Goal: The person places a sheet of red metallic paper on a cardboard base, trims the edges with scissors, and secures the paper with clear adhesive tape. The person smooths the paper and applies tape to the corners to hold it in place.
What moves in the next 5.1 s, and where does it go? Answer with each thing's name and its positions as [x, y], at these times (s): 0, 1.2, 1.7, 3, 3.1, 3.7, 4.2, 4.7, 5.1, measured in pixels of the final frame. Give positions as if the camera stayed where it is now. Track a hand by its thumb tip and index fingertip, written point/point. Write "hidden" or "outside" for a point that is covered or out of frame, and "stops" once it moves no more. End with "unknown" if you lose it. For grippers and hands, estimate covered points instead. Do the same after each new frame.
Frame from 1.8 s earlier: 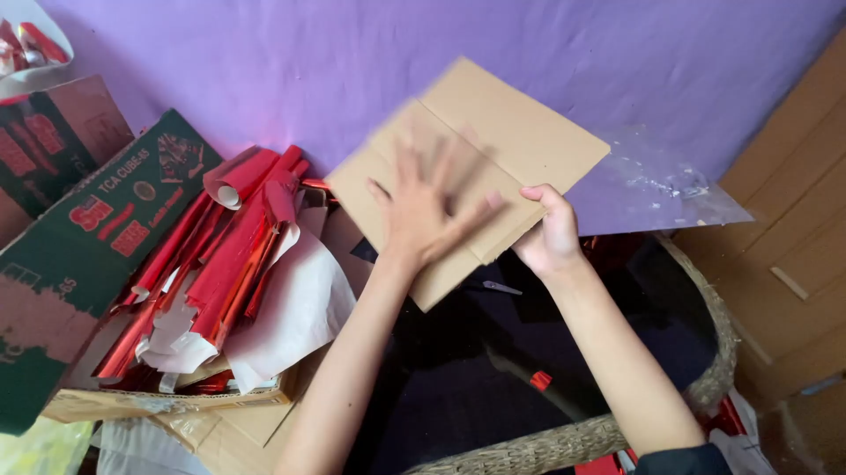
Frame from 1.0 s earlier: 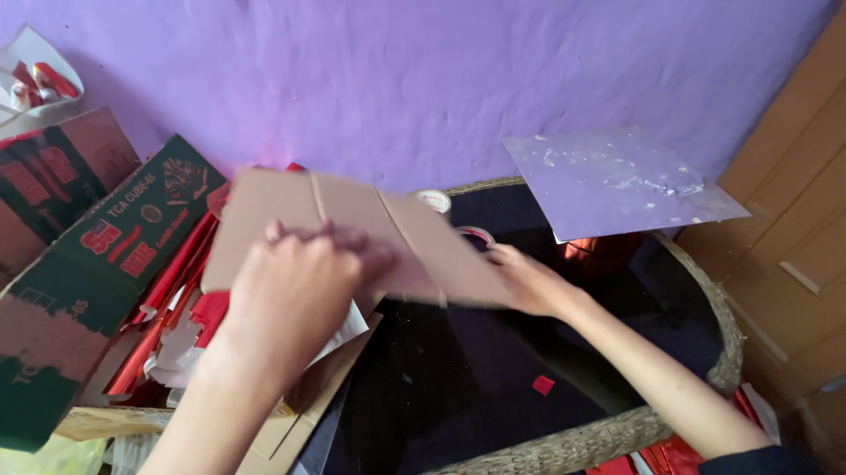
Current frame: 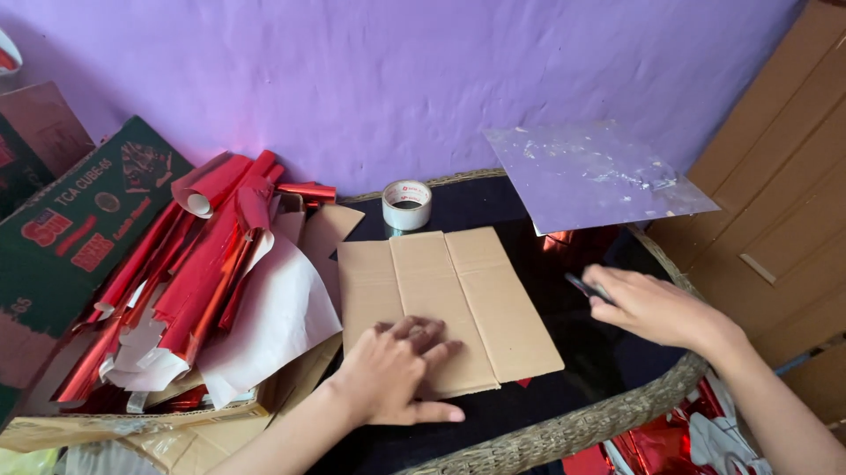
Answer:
creased brown cardboard sheet: [443, 310] [469, 324] stops
red metallic paper sheet: hidden hidden hidden hidden hidden hidden hidden [185, 214] [168, 136]
bunch of rolled red foil paper: [192, 264] [192, 264] [192, 264] [157, 243] [156, 236] [165, 271] [160, 258] [150, 255] [178, 292]
left hand: [462, 417]/[456, 340] [480, 408]/[484, 350] [350, 292]/[356, 303] [46, 151]/[60, 155] outside [38, 220]/[23, 208] [266, 281]/[245, 268] [148, 214]/[161, 195] [88, 140]/[72, 119]
right hand: [592, 306]/[605, 307] [487, 293]/[483, 257] [434, 305]/[425, 260] [436, 303]/[428, 254] stops

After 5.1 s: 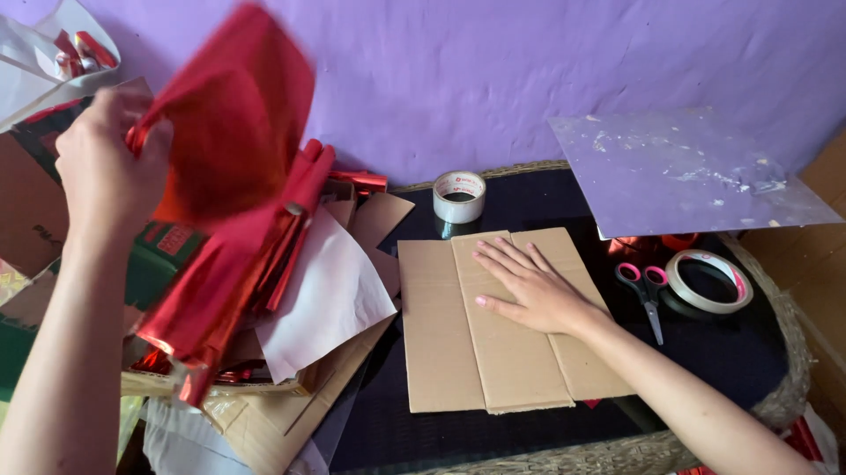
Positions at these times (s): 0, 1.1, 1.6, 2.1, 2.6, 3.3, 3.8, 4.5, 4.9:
red metallic paper sheet: [231, 125] [484, 314] [506, 317] [526, 314] [541, 320] [539, 321] [541, 320] [492, 303] [495, 307]
bunch of rolled red foil paper: [235, 270] [235, 270] [258, 244] [254, 250] stops
left hand: [164, 129]/[152, 110] [410, 279]/[404, 262] [310, 243]/[287, 208] [489, 326]/[484, 276] [518, 352]/[520, 305] [522, 352]/[521, 306] [524, 349]/[523, 304] [501, 334]/[492, 300] [493, 333]/[496, 300]
right hand: [479, 302]/[474, 250] [506, 288]/[500, 266] [518, 291]/[510, 263] [553, 258]/[553, 242] [581, 246]/[573, 226] [573, 254]/[566, 234] [573, 255]/[566, 232] [570, 240]/[565, 229] [572, 242]/[571, 230]

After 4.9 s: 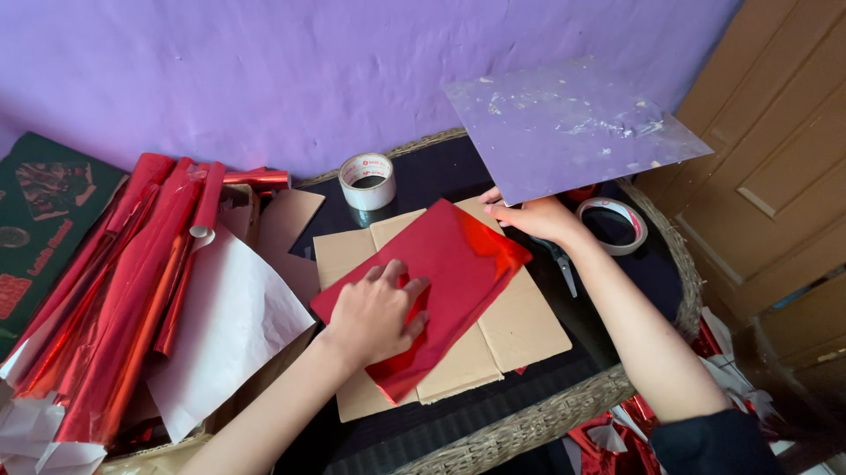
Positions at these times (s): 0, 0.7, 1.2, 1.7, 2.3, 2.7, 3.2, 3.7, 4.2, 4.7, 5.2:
red metallic paper sheet: [423, 293] [456, 296] [472, 292] [472, 297] [478, 301] [473, 300] stops
left hand: [424, 321]/[424, 285] [477, 309]/[445, 272] [495, 304]/[456, 270] [452, 315]/[429, 262] [458, 312]/[435, 266] [451, 310]/[431, 267] stops
right hand: [489, 211]/[487, 198] [498, 216]/[491, 196] [492, 220]/[488, 195] [488, 229]/[477, 207] [488, 223]/[478, 201] [484, 222]/[475, 198] [480, 222]/[477, 199] [482, 220]/[477, 197] [477, 213]/[475, 189] [472, 233]/[462, 212] [452, 222]/[442, 207]

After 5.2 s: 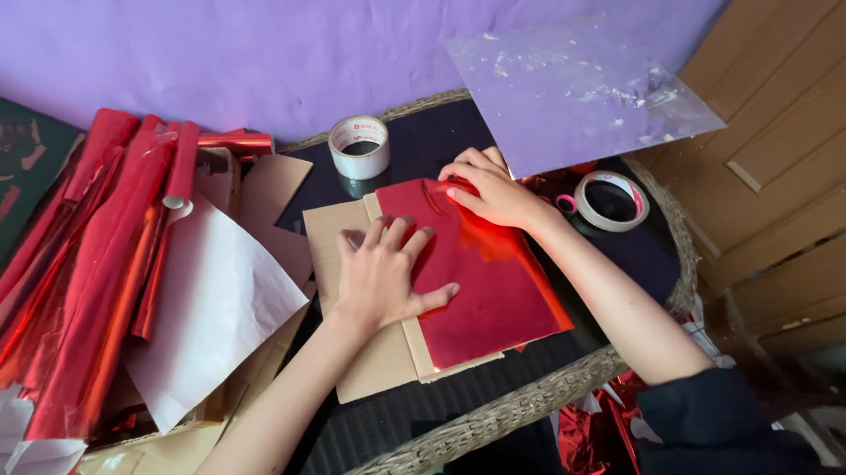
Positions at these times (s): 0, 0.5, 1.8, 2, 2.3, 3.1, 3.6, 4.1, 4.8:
red metallic paper sheet: [469, 273] [469, 271] [466, 280] [462, 281] [430, 268] [423, 307] [424, 297] [418, 307] [385, 209]
pink and black scissors: [563, 214] [563, 214] [563, 214] [563, 214] [563, 214] [588, 242] [545, 216] [441, 156] [276, 116]
left hand: [452, 291]/[429, 236] [453, 298]/[430, 238] [441, 275]/[426, 246] [445, 248]/[429, 227] [620, 269]/[621, 269] [540, 239]/[561, 212] [599, 211]/[593, 204] [468, 157]/[471, 140] [334, 131]/[299, 131]
right hand: [450, 194]/[440, 178] [476, 191]/[467, 174] [469, 198]/[466, 173] [465, 198]/[463, 176] [448, 200]/[447, 184] [425, 225]/[420, 202] [429, 211]/[416, 184] [428, 192]/[440, 196] [383, 189]/[381, 130]

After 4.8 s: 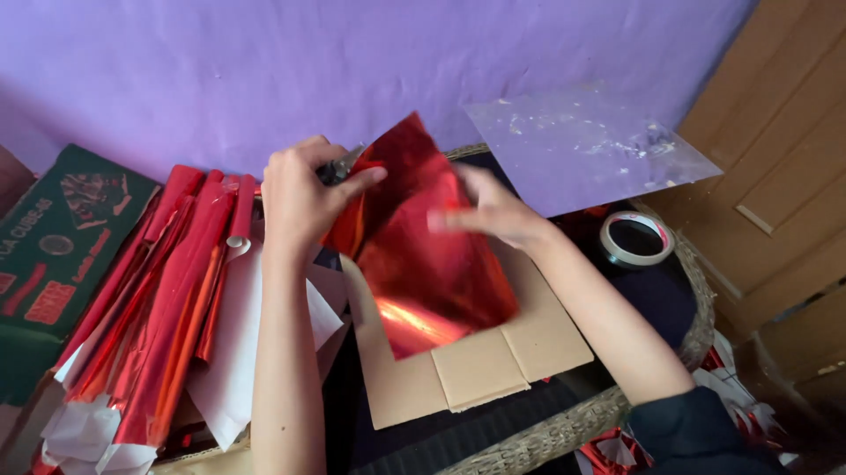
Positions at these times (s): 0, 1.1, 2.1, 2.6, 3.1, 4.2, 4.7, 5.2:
red metallic paper sheet: [420, 244] [452, 152] [483, 317] [488, 319] [498, 311] [486, 298] stops
pink and black scissors: [337, 168] [299, 194] [362, 306] [353, 279] [343, 235] [345, 248] [355, 252] [354, 254]
left hand: [379, 179]/[349, 179] [347, 165]/[342, 168] [375, 307]/[405, 278] [406, 308]/[377, 280] [364, 246]/[330, 234] [331, 280]/[337, 234] [334, 285]/[344, 244] [334, 284]/[346, 245]
right hand: [420, 226]/[417, 178] [678, 127]/[537, 136] [599, 254]/[613, 218] [445, 260]/[447, 245] [457, 249]/[465, 239] [465, 229]/[474, 229] [459, 233]/[466, 231] [460, 234]/[465, 231]

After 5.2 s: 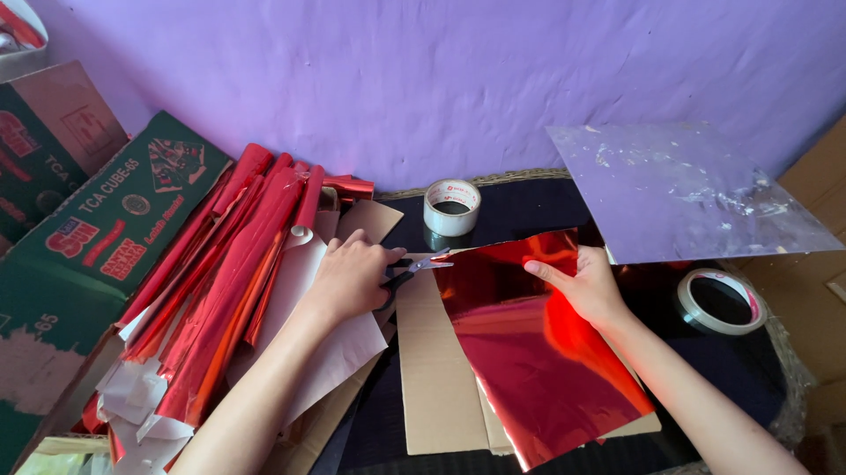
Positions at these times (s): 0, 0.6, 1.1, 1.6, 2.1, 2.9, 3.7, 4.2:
left hand: [381, 290]/[399, 253] [379, 286]/[394, 265] [372, 291]/[391, 257] [379, 292]/[400, 256] [376, 290]/[393, 266] [389, 294]/[406, 265] [407, 297]/[411, 261] [397, 294]/[405, 273]
right hand: [521, 263]/[526, 261] [527, 263]/[528, 255] [538, 264]/[543, 264] [526, 264]/[530, 261] [527, 264]/[533, 264] [522, 267]/[524, 261] [518, 272]/[520, 269] [516, 275]/[519, 273]

